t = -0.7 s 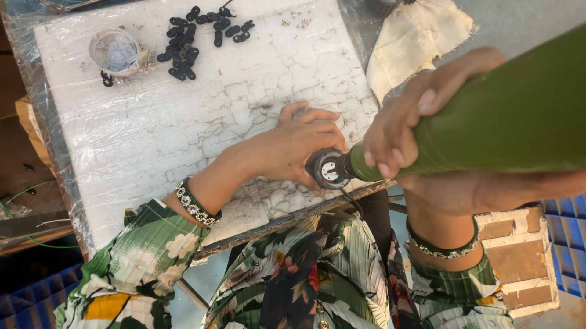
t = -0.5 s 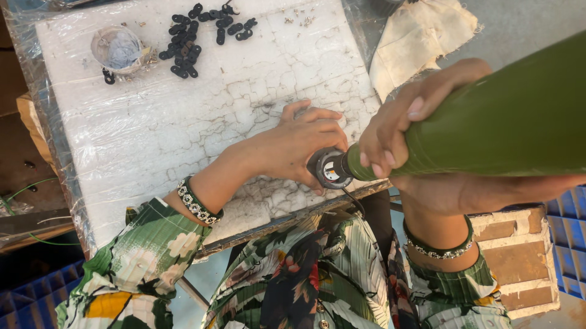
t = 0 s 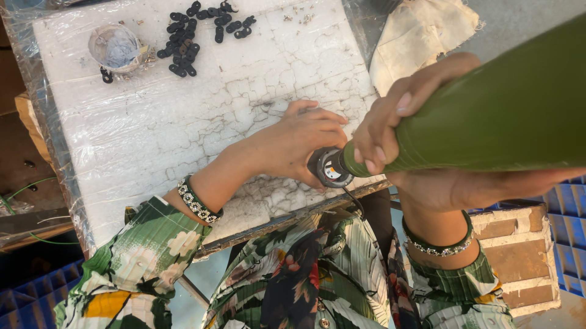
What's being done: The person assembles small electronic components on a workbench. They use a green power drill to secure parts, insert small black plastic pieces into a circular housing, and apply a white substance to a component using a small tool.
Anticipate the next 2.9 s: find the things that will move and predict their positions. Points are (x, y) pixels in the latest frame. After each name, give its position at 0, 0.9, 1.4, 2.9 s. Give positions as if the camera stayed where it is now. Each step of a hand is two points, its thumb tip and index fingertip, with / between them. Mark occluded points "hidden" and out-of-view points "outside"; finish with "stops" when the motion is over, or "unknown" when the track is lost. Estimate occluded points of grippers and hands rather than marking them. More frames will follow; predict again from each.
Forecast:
green power drill: (485, 119) (474, 91) (474, 94) (479, 135)
right hand: outside/(418, 113) (536, 152)/(370, 104) (524, 168)/(375, 103) (578, 197)/(432, 123)

